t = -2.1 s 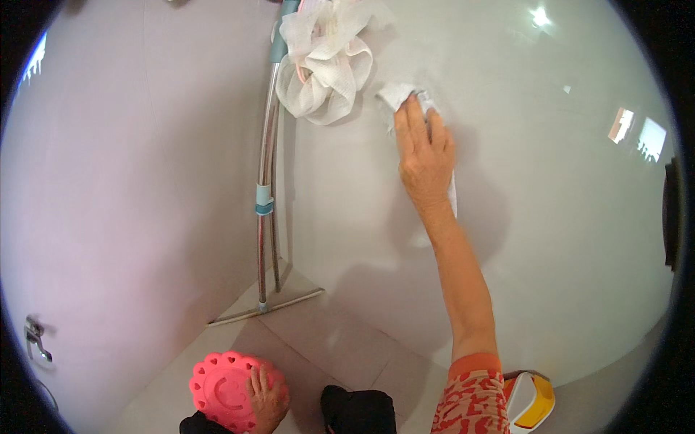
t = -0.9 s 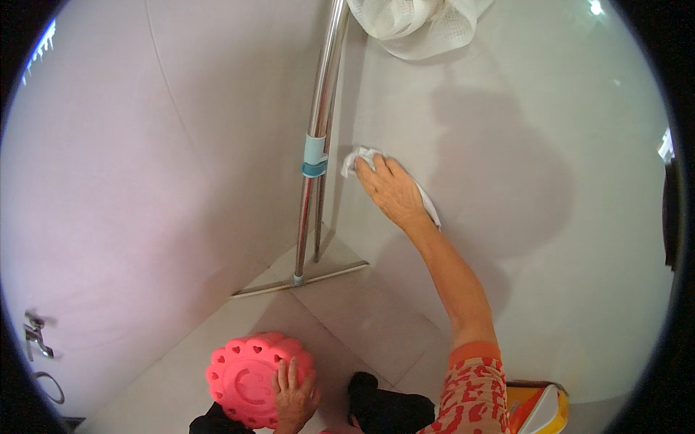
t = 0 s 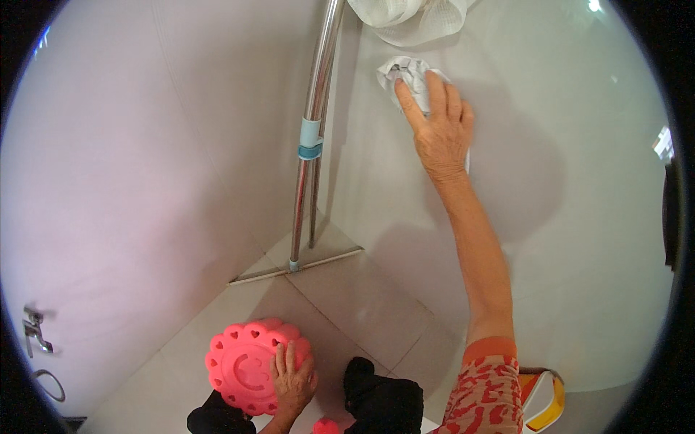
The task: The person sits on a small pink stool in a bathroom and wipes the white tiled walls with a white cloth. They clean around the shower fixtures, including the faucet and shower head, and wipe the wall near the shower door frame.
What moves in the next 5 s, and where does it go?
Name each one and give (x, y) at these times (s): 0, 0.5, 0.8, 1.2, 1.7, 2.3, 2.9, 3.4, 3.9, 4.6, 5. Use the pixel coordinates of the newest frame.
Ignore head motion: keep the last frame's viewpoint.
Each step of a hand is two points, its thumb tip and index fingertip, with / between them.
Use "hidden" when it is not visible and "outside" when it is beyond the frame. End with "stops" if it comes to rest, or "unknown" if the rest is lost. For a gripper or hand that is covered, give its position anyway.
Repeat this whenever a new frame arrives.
white cleaning cloth: (410, 78) (355, 189) (377, 236) (411, 174) (424, 165) (545, 254) (493, 245) (418, 256) (496, 198) (390, 248) (424, 237)
right hand: (422, 107)/(410, 85) (366, 206)/(358, 193) (389, 249)/(379, 239) (422, 199)/(413, 184) (429, 190)/(420, 171) (539, 269)/(548, 264) (489, 258)/(486, 253) (430, 271)/(417, 261) (492, 218)/(488, 204) (403, 260)/(392, 250) (436, 255)/(424, 244)

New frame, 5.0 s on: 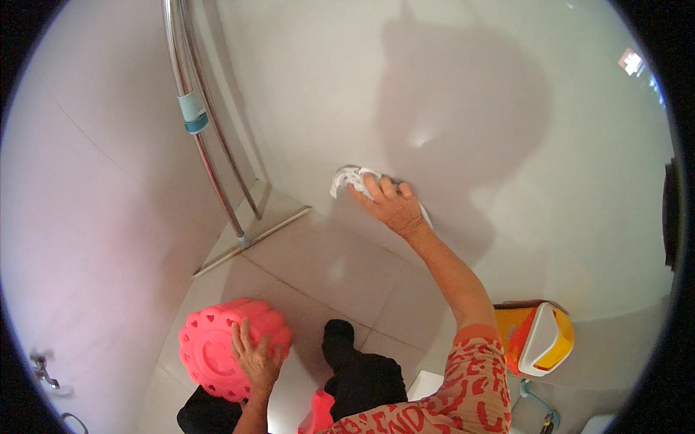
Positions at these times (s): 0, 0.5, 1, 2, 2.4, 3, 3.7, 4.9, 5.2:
white cleaning cloth: (353, 179) (418, 143) (371, 211) (424, 137) (357, 186) (473, 195) (350, 96) (373, 221) (400, 182)
right hand: (373, 195)/(354, 187) (437, 169)/(414, 155) (390, 220)/(375, 213) (433, 161)/(419, 151) (377, 202)/(358, 196) (485, 210)/(483, 200) (369, 113)/(347, 96) (380, 231)/(374, 223) (423, 197)/(404, 186)

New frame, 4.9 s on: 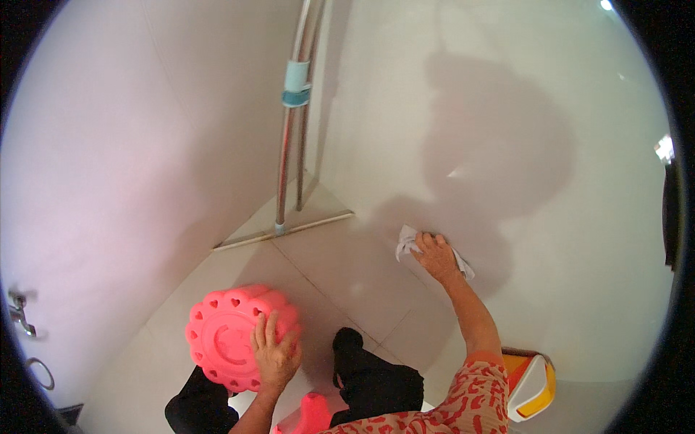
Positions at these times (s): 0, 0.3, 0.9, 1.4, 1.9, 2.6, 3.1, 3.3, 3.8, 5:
white cleaning cloth: (413, 242) (460, 214) (601, 224) (593, 214) (389, 284) (342, 321) (414, 302) (413, 295) (420, 292) (26, 139)
pink stool with heart cutouts: (241, 337) (241, 337) (241, 337) (241, 337) (248, 327) (274, 324) (359, 292) (355, 287) (363, 298) (363, 298)
left hand: (296, 344)/(294, 335) (296, 338)/(292, 327) (277, 341)/(266, 322) (274, 352)/(258, 336) (235, 340)/(207, 346) (272, 343)/(238, 318) (343, 308)/(309, 276) (341, 303)/(308, 278) (287, 319)/(275, 310) (260, 351)/(256, 342)
right hand: (417, 253)/(413, 244) (476, 233)/(463, 219) (602, 243)/(610, 229) (586, 231)/(598, 221) (394, 273)/(392, 268) (339, 302)/(339, 306) (423, 289)/(419, 288) (423, 283)/(418, 281) (435, 290)/(431, 276) (38, 181)/(15, 174)

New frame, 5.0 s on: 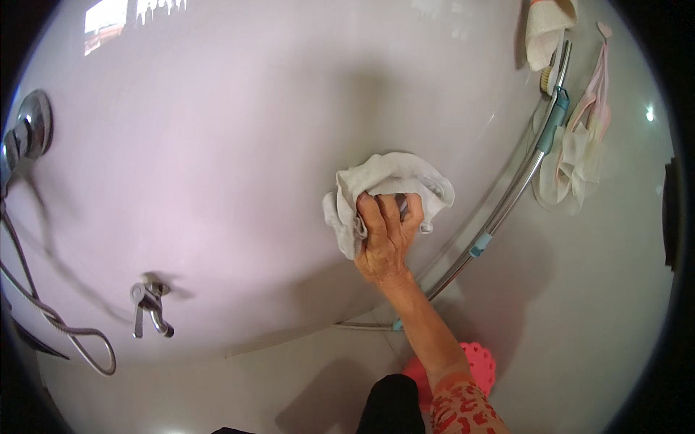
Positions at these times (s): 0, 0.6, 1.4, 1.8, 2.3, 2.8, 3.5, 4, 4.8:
white cleaning cloth: (386, 187) (458, 177) (480, 169) (482, 169) (391, 188) (456, 212) (404, 231) (415, 238) (362, 245)
left hand: (352, 410)/(346, 404) (345, 407)/(339, 398) (304, 244)/(286, 215) (307, 246)/(291, 218) (309, 241)/(292, 211) unknown
right hand: (349, 218)/(353, 197) (459, 162)/(463, 171) (471, 165)/(477, 163) (468, 166)/(482, 165) (376, 206)/(381, 189) (441, 207)/(453, 203) (384, 227)/(406, 224) (397, 233)/(412, 223) (334, 256)/(353, 241)

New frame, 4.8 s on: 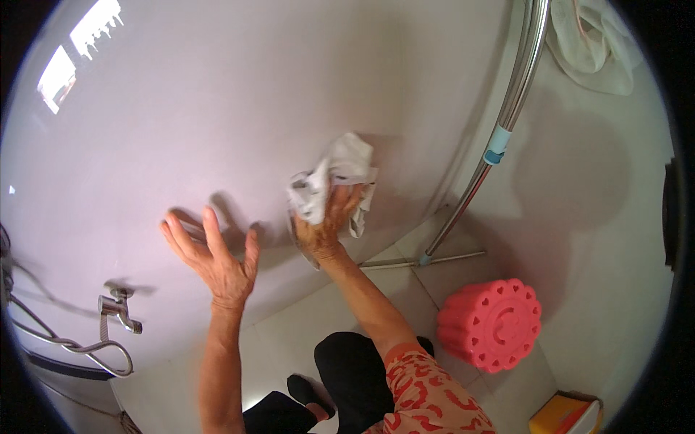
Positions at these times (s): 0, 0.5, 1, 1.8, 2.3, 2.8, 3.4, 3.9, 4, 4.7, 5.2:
white cleaning cloth: (331, 179) (387, 171) (367, 151) (432, 12) (231, 111) (236, 114) outside (117, 77) (151, 3) outside outside
left hand: (248, 229)/(201, 207) (248, 277)/(201, 259) (253, 273)/(206, 256) (262, 282)/(205, 260) unknown
right hand: (299, 202)/(317, 178) (363, 173)/(384, 156) (330, 161)/(360, 138) (393, 16)/outside (223, 158)/(198, 141) (227, 152)/(207, 137) (202, 51)/outside (116, 110)/(83, 97) (150, 39)/(119, 12) outside outside

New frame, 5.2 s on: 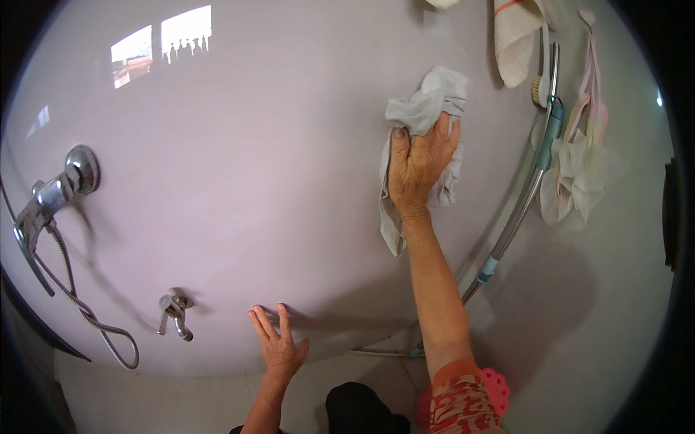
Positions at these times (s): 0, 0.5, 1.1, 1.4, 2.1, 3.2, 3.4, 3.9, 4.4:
white cleaning cloth: (426, 119) (299, 224) (298, 150) (260, 251) (231, 201) (260, 304) (286, 210) (162, 205) (131, 233)
left hand: (306, 341)/(279, 306) (302, 347)/(282, 309) (306, 377)/(282, 341) (316, 382)/(294, 346) (302, 386)/(285, 355) (300, 388)/(284, 360) (301, 389)/(287, 362) (298, 387)/(283, 360) (297, 383)/(284, 356)
right hand: (393, 133)/(420, 109) (290, 240)/(278, 229) (289, 171)/(269, 152) (261, 264)/(245, 260) (237, 206)/(211, 198) (262, 304)/(244, 305) (286, 219)/(266, 209) (169, 210)/(143, 200) (121, 241)/(107, 241)

